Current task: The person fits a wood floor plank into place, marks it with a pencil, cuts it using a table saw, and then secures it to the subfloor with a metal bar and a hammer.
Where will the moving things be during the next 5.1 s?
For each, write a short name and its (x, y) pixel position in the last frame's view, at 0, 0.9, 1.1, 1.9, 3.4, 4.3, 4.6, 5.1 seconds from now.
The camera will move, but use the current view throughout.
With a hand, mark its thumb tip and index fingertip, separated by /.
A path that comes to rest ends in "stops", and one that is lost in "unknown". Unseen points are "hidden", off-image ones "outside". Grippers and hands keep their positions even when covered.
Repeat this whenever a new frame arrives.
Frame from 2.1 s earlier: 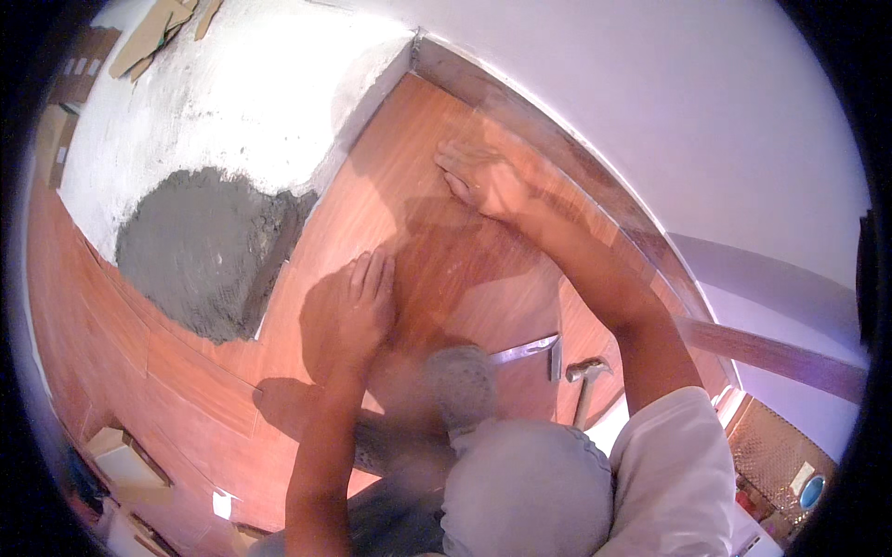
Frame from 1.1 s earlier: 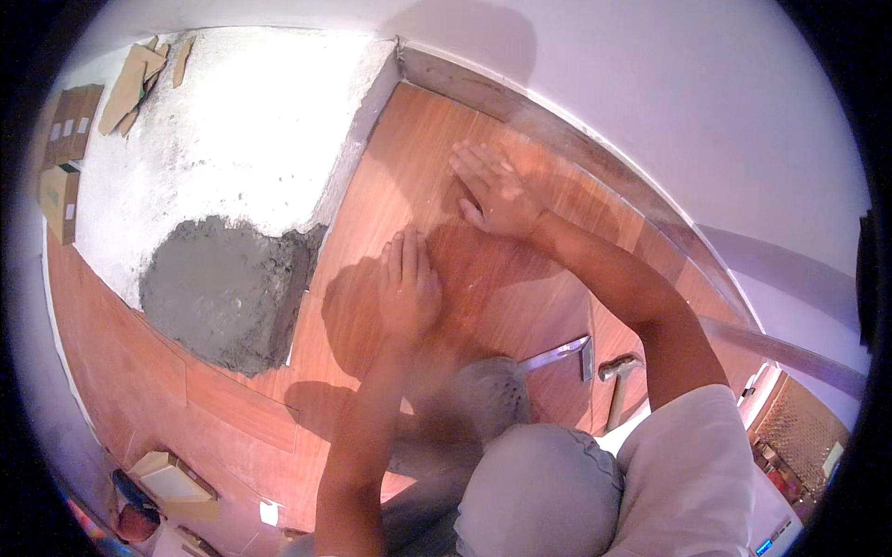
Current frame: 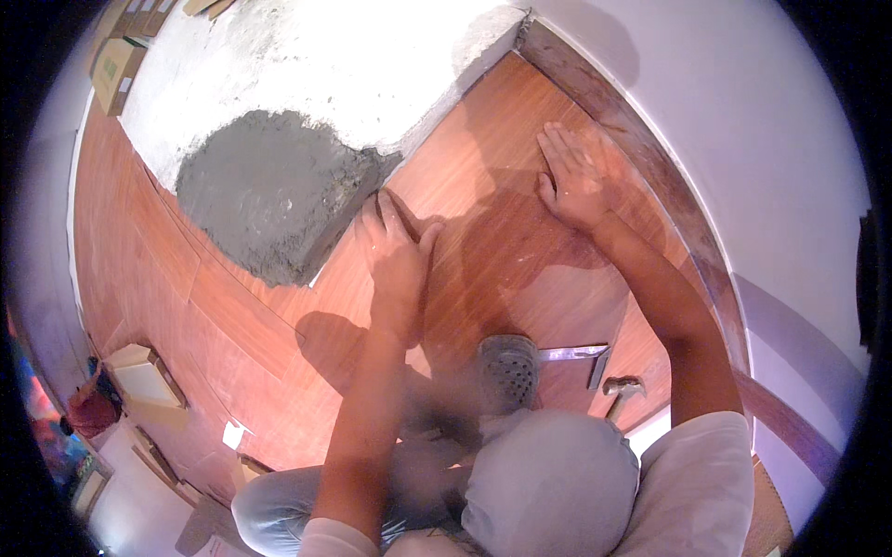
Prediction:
left hand: (436, 226)/(383, 194) (440, 245)/(378, 194) (445, 242)/(379, 191) (415, 284)/(402, 248) (394, 285)/(405, 254) (361, 337)/(361, 311) (350, 345)/(350, 321) (347, 326)/(348, 302)
right hand: (547, 174)/(543, 135) (547, 171)/(544, 134) (546, 169)/(542, 134) (551, 169)/(542, 139) (495, 160)/(499, 128) (498, 383)/(492, 368) (526, 479)/(519, 464) (518, 488)/(511, 478)

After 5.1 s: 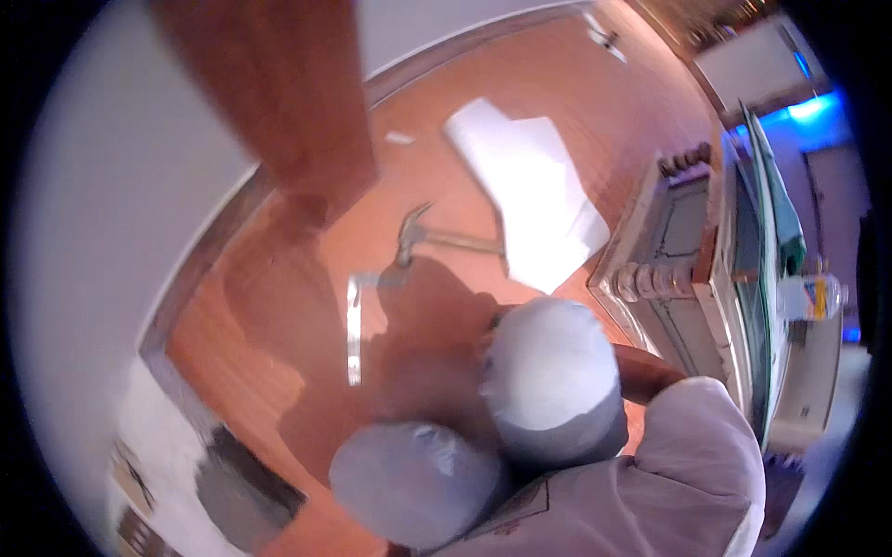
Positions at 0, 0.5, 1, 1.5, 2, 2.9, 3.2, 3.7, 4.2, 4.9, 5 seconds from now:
flat dark metal pull bar: (610, 39) (610, 39) (610, 39) (610, 39) (610, 39) (627, 48) (617, 95) (569, 100) (478, 83) (276, 305) (285, 320)
left hand: (355, 461)/(336, 456) (343, 361)/(328, 349) (455, 175)/(443, 170) (559, 75)/(558, 66) (547, 91)/(546, 81) (550, 89)/(548, 80) (562, 86)/(556, 77) (556, 85)/(566, 110) (474, 54)/(473, 50) (250, 318)/(259, 309) (265, 331)/(271, 325)
right hand: (482, 366)/(473, 370) (555, 156)/(561, 150) (545, 164)/(550, 153) (530, 189)/(535, 182) (591, 99)/(593, 99) (619, 71)/(617, 68) (595, 106)/(589, 111) (536, 144)/(528, 153) (544, 155)/(534, 159) (347, 243)/(343, 243) (351, 265)/(348, 261)

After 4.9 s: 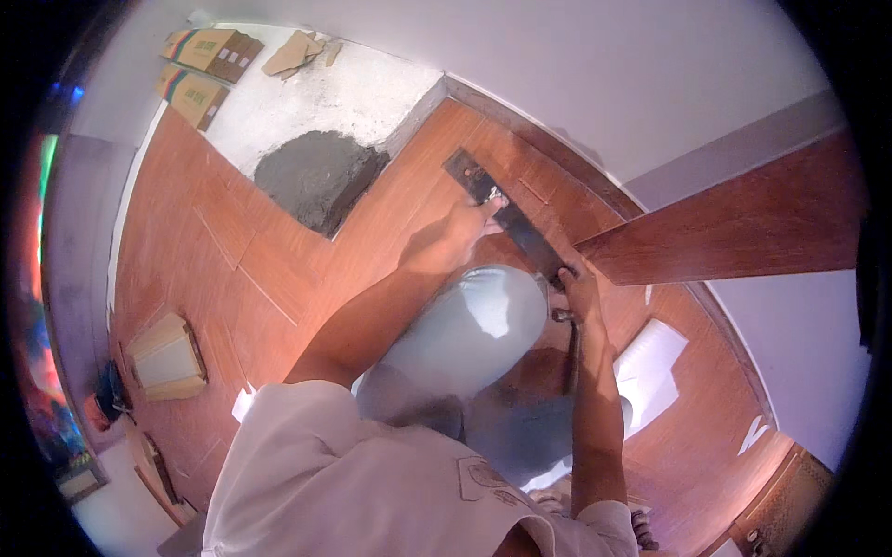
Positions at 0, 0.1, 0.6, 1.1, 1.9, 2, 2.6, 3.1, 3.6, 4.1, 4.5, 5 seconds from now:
claw hammer with wooden handle: hidden (578, 325) (578, 325) (578, 325) (578, 325) (578, 325) (578, 325) (578, 325) (581, 349) (523, 260) (436, 174) (447, 183)
flat dark metal pull bar: (511, 221) (493, 223) (469, 228) (438, 183) (439, 148) (440, 146) (440, 148) (434, 153) stops
left hand: (497, 199)/(503, 204) (479, 205)/(483, 208) (462, 210)/(466, 211) (458, 167)/(441, 153) (459, 139)/(446, 117) (460, 140)/(447, 116) (458, 140)/(444, 115) (458, 141)/(445, 112) (469, 137)/(456, 106) (466, 129)/(452, 130) (472, 134)/(454, 130) (470, 140)/(452, 125)
right hand: (562, 269)/(560, 263) (541, 271)/(542, 266) (503, 283)/(508, 281) (420, 234)/(431, 240) (412, 186)/(411, 194) (413, 185)/(411, 193) (417, 180)/(416, 199) (455, 232)/(456, 230) (577, 364)/(593, 357) (519, 280)/(530, 266) (436, 196)/(445, 185) (438, 207)/(448, 199)

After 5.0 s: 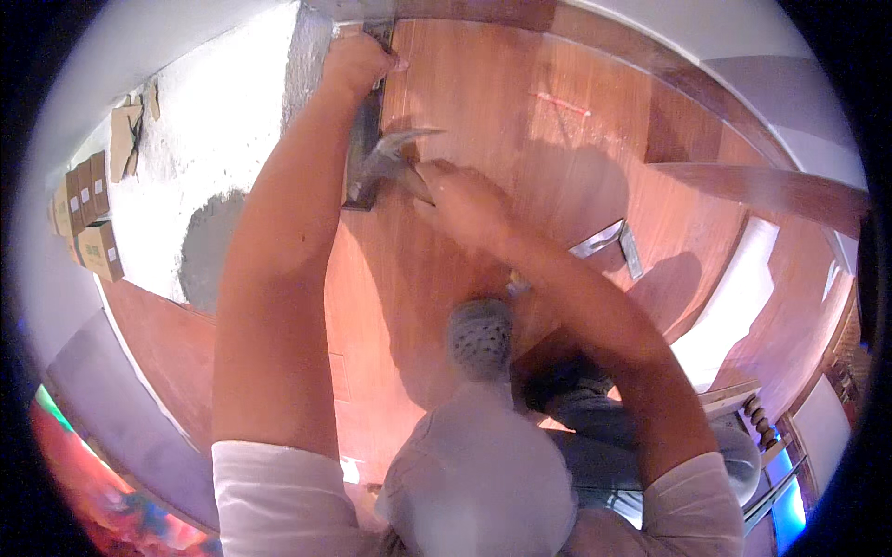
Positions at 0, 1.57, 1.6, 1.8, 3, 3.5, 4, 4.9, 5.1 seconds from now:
claw hammer with wooden handle: (415, 178) (543, 218) stops
flat dark metal pull bar: (368, 120) (373, 122) (373, 123) (369, 123) (387, 153) (428, 183) (416, 149) (415, 146) (424, 147)
left hand: (406, 66)/(367, 59) (397, 63)/(361, 32) (397, 63)/(361, 31) (388, 60)/(365, 42) (365, 82)/(373, 88) (367, 163)/(375, 162) (359, 149)/(368, 156) (370, 131)/(356, 128) (392, 105)/(380, 65)
right hand: (421, 201)/(428, 175) (414, 73)/(403, 48) (415, 73)/(403, 48) (411, 74)/(399, 48) (420, 71)/(407, 46) (451, 212)/(451, 161) (467, 184)/(459, 142) (472, 164)/(470, 133) (559, 166)/(577, 147)

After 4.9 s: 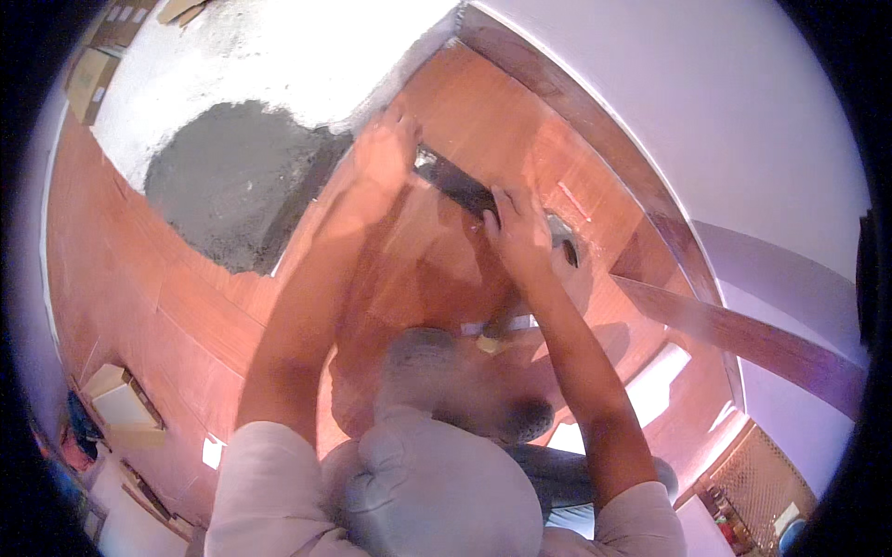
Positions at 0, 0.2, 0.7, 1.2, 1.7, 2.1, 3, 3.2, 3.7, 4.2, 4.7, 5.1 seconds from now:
claw hammer with wooden handle: (537, 272) (537, 272) (567, 270) (560, 186) (552, 182) (550, 186) (555, 258) (552, 282) (604, 115) (449, 3) (536, 117) (632, 239)
flat dark metal pull bar: (443, 174) (450, 180) (458, 186) (458, 186) (462, 188) (459, 194) (451, 185) (451, 187) (452, 186) (448, 201) (452, 190) (448, 184)
left hand: (419, 139)/(407, 130) (448, 131)/(461, 94) (455, 132)/(488, 93) (428, 167)/(488, 115) (429, 163)/(486, 111) (429, 166)/(484, 112) (469, 159)/(463, 88) (464, 146)/(453, 79) (459, 140)/(430, 88) (438, 133)/(427, 104) (454, 145)/(436, 92) (428, 178)/(430, 132)
right hand: (488, 215)/(501, 190) (550, 250)/(570, 242) (554, 256)/(576, 231) (541, 190)/(542, 187) (518, 198)/(511, 188) (519, 196)/(514, 186) (535, 255)/(544, 228) (537, 278)/(546, 271) (593, 103)/(597, 117) outside/(455, 5) (514, 114)/(525, 106) (600, 206)/(615, 203)

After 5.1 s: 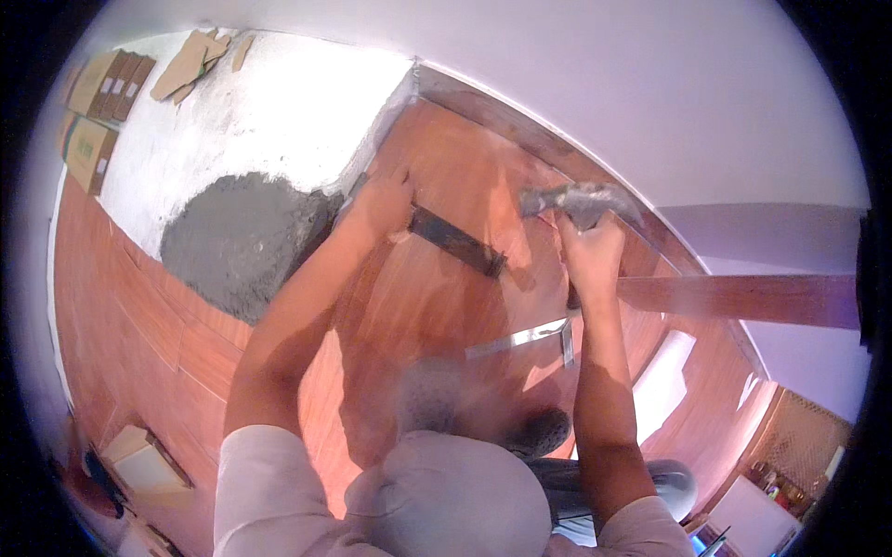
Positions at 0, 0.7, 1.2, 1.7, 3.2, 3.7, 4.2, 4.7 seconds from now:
claw hammer with wooden handle: (583, 231) (554, 304) (530, 222) (427, 138) (539, 288) (546, 319) (544, 312) (539, 307)
flat dark metal pull bar: (431, 227) (423, 253) (421, 262) stops
left hand: (411, 224)/(405, 183) (381, 252)/(384, 227) (388, 231)/(370, 194) (401, 222)/(375, 182) (430, 190)/(412, 153) (467, 146)/(452, 124) (451, 144)/(431, 111) (472, 173)/(454, 128)
right hand: (560, 213)/(574, 208) (545, 291)/(555, 283) (512, 207)/(518, 194) (417, 133)/(432, 119) (528, 277)/(539, 278) (539, 313)/(545, 315) (540, 303)/(545, 304) (532, 301)/(541, 297)

